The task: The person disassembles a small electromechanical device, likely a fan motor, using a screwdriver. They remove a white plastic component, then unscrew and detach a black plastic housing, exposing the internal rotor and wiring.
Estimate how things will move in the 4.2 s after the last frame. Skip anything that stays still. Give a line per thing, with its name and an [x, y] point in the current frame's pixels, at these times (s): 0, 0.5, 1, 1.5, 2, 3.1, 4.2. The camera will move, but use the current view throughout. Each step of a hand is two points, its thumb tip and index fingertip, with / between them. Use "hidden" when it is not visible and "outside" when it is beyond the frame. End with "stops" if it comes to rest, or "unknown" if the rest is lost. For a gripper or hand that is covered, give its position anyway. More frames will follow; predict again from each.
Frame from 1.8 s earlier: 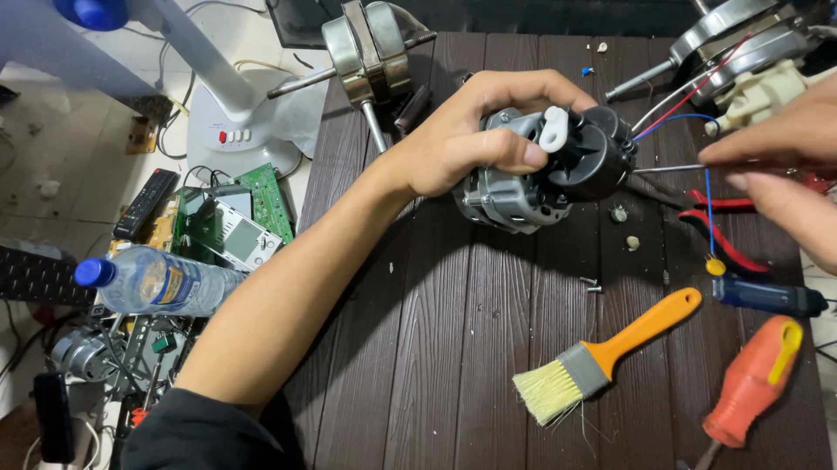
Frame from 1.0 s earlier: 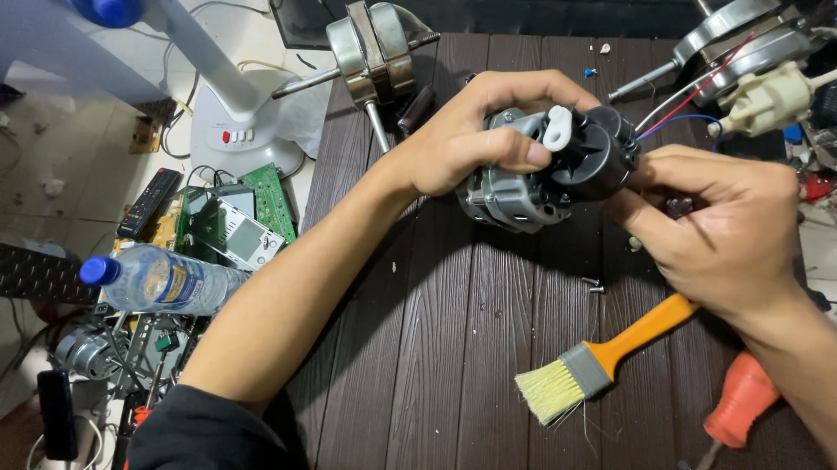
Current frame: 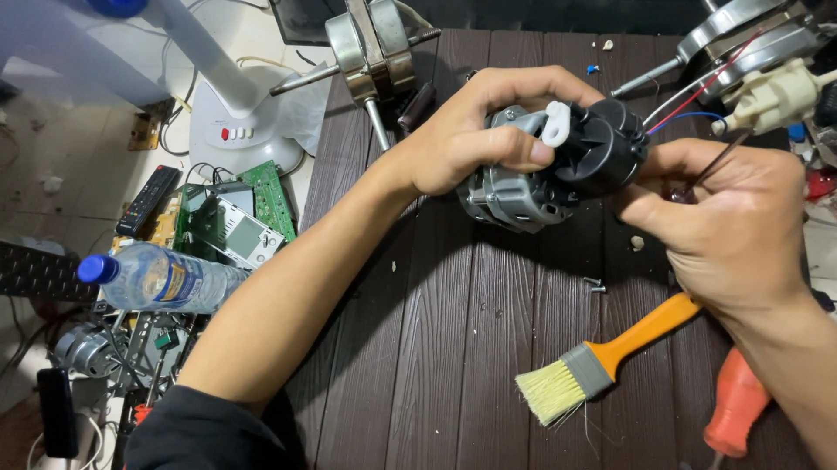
silver vented fan motor with wires: [511, 188] [513, 189] [513, 188] [515, 188] [514, 188] [555, 139] [592, 118]
black plastic gearbox housing: [599, 149] [597, 153] [599, 146] [599, 150] [598, 152] [784, 52] [745, 85]
left hand: [545, 155]/[601, 117] [546, 157]/[602, 120] [545, 155]/[600, 116] [547, 152]/[599, 117] [550, 157]/[599, 122] [580, 192]/[608, 75] [570, 84]/[600, 27]
right hand: [613, 191]/[623, 168] [601, 189]/[611, 176] [613, 198]/[619, 175] [611, 235]/[612, 222] [741, 204]/[742, 207] [797, 87]/[818, 42] [763, 118]/[769, 80]

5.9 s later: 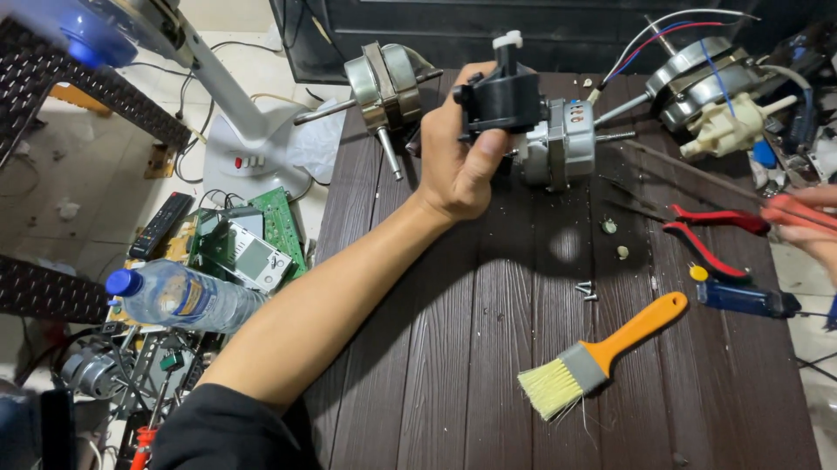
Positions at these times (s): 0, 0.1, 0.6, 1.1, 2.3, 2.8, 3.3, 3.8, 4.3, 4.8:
black plastic gearbox housing: [504, 99] [514, 104] [548, 146] [525, 147] [595, 163] [604, 175] [594, 178] [581, 168] [564, 179] [556, 187]
small red-handled screwdriver: hidden hidden hidden hidden [661, 217] [649, 196] [637, 175] [629, 175] [622, 205] [625, 214]
large orange and yellow screwdriver: [800, 213] [765, 206] [765, 188] stops
left hand: [496, 129]/[517, 84] [507, 137]/[524, 92] [526, 163]/[570, 119] [497, 133]/[546, 124] [573, 208]/[592, 113] [567, 220]/[590, 117] [566, 209]/[597, 140] [576, 215]/[582, 135] [547, 160]/[580, 113] [541, 148]/[579, 159]
right hand: [782, 229]/[794, 192] [735, 214]/[748, 182] [675, 149]/[701, 148] [621, 177]/[608, 150] [610, 202]/[650, 161] [633, 198]/[648, 165] [643, 197]/[630, 166] [611, 200]/[615, 154] [588, 202]/[598, 163] [572, 216]/[597, 175]

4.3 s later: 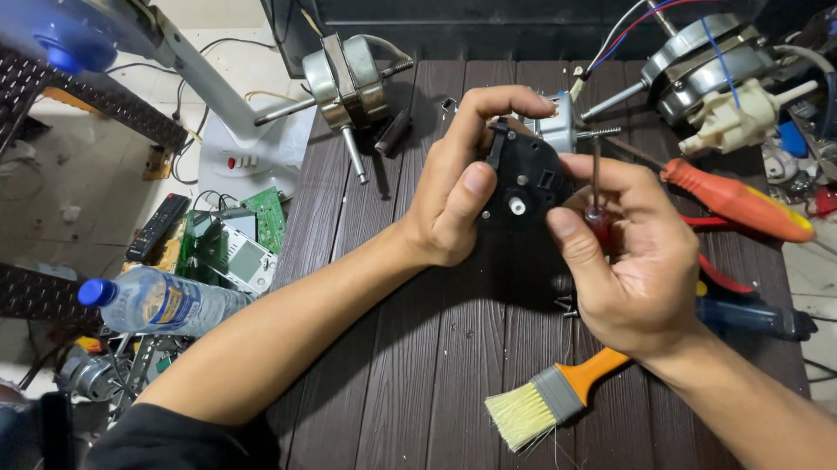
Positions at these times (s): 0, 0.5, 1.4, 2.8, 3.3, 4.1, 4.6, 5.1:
black plastic gearbox housing: [523, 187] [515, 196] [478, 162] [483, 183] [477, 178] [469, 187] stops
small red-handled screwdriver: [596, 215] [599, 227] [581, 200] [593, 226] [608, 224] [570, 227] [585, 217] [583, 212]
tiny gearbox cover screw: [522, 180] [518, 196] hidden hidden hidden hidden [456, 192] [456, 190]
left hand: [483, 171]/[539, 110] [478, 156]/[541, 164] [477, 94]/[440, 139] [505, 129]/[458, 169] [491, 128]/[454, 165] [489, 141]/[436, 173] [489, 136]/[441, 177] [491, 133]/[434, 171]
right hand: [557, 212]/[569, 166] [539, 227]/[567, 180] [601, 193]/[608, 200] [565, 219]/[578, 189] [569, 209]/[573, 238] [554, 241]/[571, 219] [569, 221]/[586, 207] [566, 226]/[584, 199]

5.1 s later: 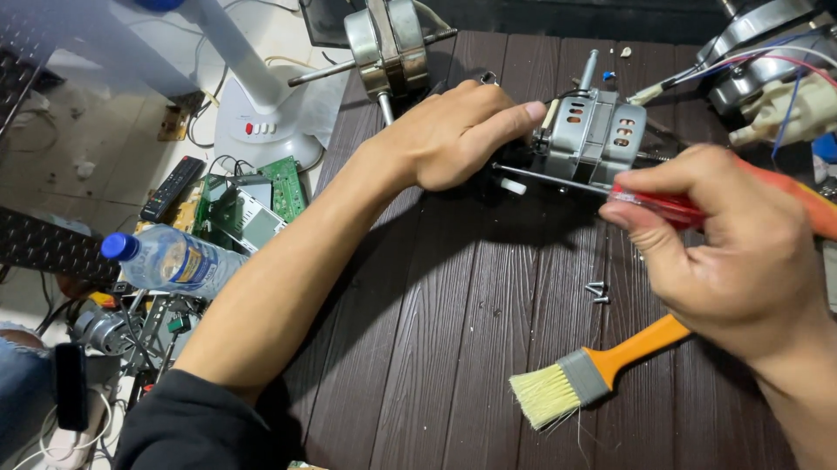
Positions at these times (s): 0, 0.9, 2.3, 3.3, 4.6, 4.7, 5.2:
black plastic gearbox housing: [513, 163] [517, 169] [527, 206] [506, 201] [507, 200] [509, 199] [502, 205]
small red-handled screwdriver: [630, 197] [636, 211] [630, 242] [645, 252] [668, 226] [675, 223] [680, 214]
tiny gearbox cover screw: [497, 166] [503, 171] [516, 238] hidden hidden hidden hidden
left hand: [542, 108]/[475, 145] [549, 115]/[476, 147] [568, 157]/[499, 182] [555, 162]/[542, 208] [549, 162]/[540, 200] [552, 160]/[537, 195] [557, 141]/[521, 191]
right hand: [610, 210]/[633, 184] [598, 205]/[630, 200] [630, 249]/[624, 241] [605, 262]/[614, 267] [619, 219]/[635, 193] [607, 228]/[648, 184] [626, 195]/[641, 201]

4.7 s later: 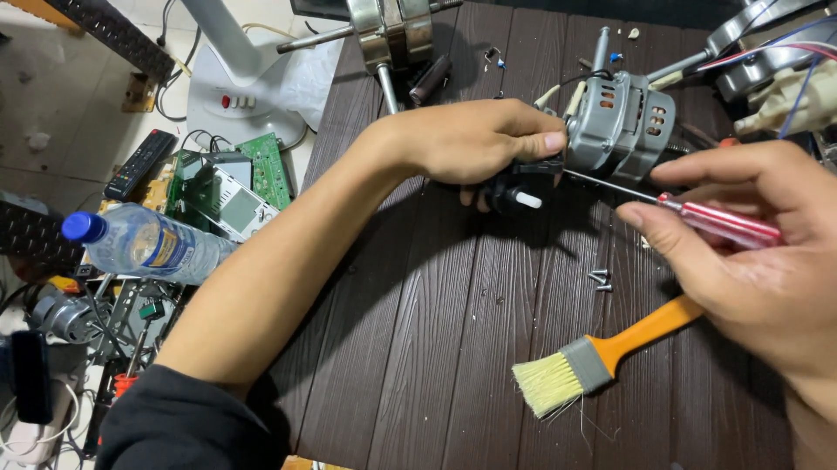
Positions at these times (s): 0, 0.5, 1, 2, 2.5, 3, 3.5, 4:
small red-handled screwdriver: [693, 213] [700, 204] [707, 195] [701, 208] [683, 210] [662, 197] [693, 191] [683, 202]
left hand: [569, 144]/[547, 181] [577, 124]/[531, 176] [577, 121]/[528, 174] [579, 122]/[536, 193] [579, 125]/[532, 199] [581, 127]/[532, 201] [579, 130]/[530, 194] [576, 139]/[531, 195]
right hand: [622, 216]/[667, 172] [645, 183]/[659, 189] [661, 176]/[694, 206] [655, 198]/[697, 218] [648, 211]/[681, 204] [660, 205]/[656, 204] [636, 198]/[681, 151] [634, 199]/[657, 183]

